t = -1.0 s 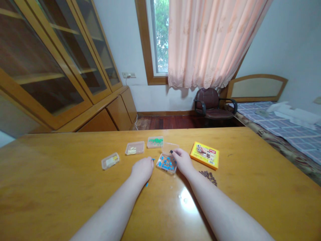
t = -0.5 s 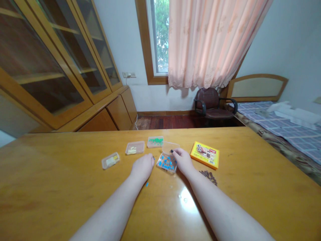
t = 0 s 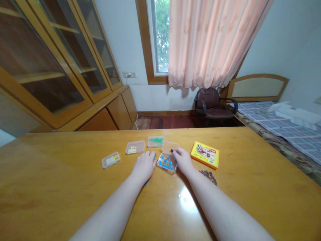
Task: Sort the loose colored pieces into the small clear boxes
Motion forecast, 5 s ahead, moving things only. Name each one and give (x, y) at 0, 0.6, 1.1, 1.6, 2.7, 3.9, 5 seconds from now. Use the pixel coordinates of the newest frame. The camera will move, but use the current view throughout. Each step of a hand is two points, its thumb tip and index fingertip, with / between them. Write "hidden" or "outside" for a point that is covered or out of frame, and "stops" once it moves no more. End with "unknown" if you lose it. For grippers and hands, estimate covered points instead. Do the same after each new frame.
left hand: (155, 160)/(153, 158) (153, 159)/(154, 160) (151, 162)/(144, 153) (161, 169)/(150, 155) (156, 170)/(159, 167) (156, 172)/(157, 172) (156, 164)/(154, 164)

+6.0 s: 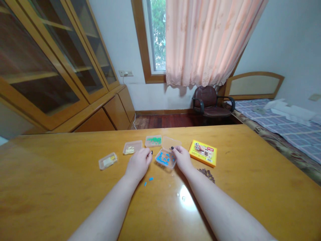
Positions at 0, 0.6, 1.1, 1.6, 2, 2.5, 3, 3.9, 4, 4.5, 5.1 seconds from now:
left hand: (150, 155)/(151, 157) (156, 159)/(157, 159) (152, 153)/(154, 151) (158, 171)/(154, 157) (170, 185)/(158, 166) (165, 171)/(160, 156) (167, 172)/(160, 158) stops

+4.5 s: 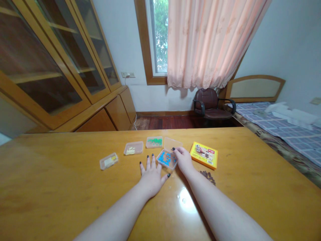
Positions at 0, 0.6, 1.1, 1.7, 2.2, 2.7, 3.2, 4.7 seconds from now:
clear plastic box with blue pieces: (168, 158) (168, 158) (167, 159) (167, 159) (167, 158) (168, 156) (168, 156) (172, 152)
right hand: (174, 149)/(173, 153) (174, 149)/(173, 153) (173, 149)/(172, 153) (173, 151)/(171, 153) (174, 149)/(173, 153) (175, 148)/(174, 151) (176, 148)/(175, 151) (179, 146)/(177, 148)

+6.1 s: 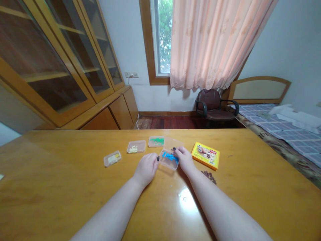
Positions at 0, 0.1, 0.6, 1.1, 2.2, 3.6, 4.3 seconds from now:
clear plastic box with blue pieces: (170, 158) (169, 161) (168, 159) (165, 157) (167, 155) (174, 149) (177, 141)
left hand: (157, 159)/(158, 162) (159, 160)/(160, 161) (165, 165)/(161, 146) (163, 163)/(156, 144) (167, 164)/(161, 147) (160, 155)/(162, 155) (161, 156)/(162, 156)
right hand: (175, 149)/(174, 152) (172, 151)/(172, 154) (174, 148)/(173, 150) (170, 153)/(169, 149) (166, 160)/(169, 147) (166, 161)/(169, 150) (169, 157)/(170, 149)

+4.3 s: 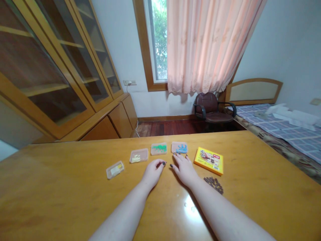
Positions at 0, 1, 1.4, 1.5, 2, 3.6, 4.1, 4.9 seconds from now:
yellow hinged plastic case: (209, 161) (207, 159) (209, 153) (210, 151) (202, 149) (223, 143) (209, 154) (192, 153)
left hand: (164, 164)/(166, 164) (181, 158)/(184, 158) (194, 166)/(198, 168) (195, 167)/(198, 168) (193, 160)/(183, 150) (233, 198)/(226, 177) (185, 175)/(182, 161) (176, 162)/(177, 156)
right hand: (173, 165)/(173, 156) (206, 163)/(204, 152) (207, 161)/(206, 147) (209, 158)/(209, 146) (206, 157)/(205, 145) (230, 144)/(229, 142) (215, 148)/(215, 147) (198, 148)/(197, 147)

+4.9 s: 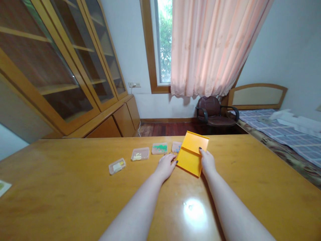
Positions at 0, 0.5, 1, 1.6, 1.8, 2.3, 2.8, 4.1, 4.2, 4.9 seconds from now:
left hand: (177, 162)/(177, 157) (173, 162)/(176, 160) (173, 162)/(173, 162) (172, 160)/(172, 160) (171, 155)/(172, 156) (172, 158)/(173, 154) (174, 162)/(173, 160) (180, 170)/(179, 160) (179, 169)/(180, 160) (177, 167)/(178, 168)

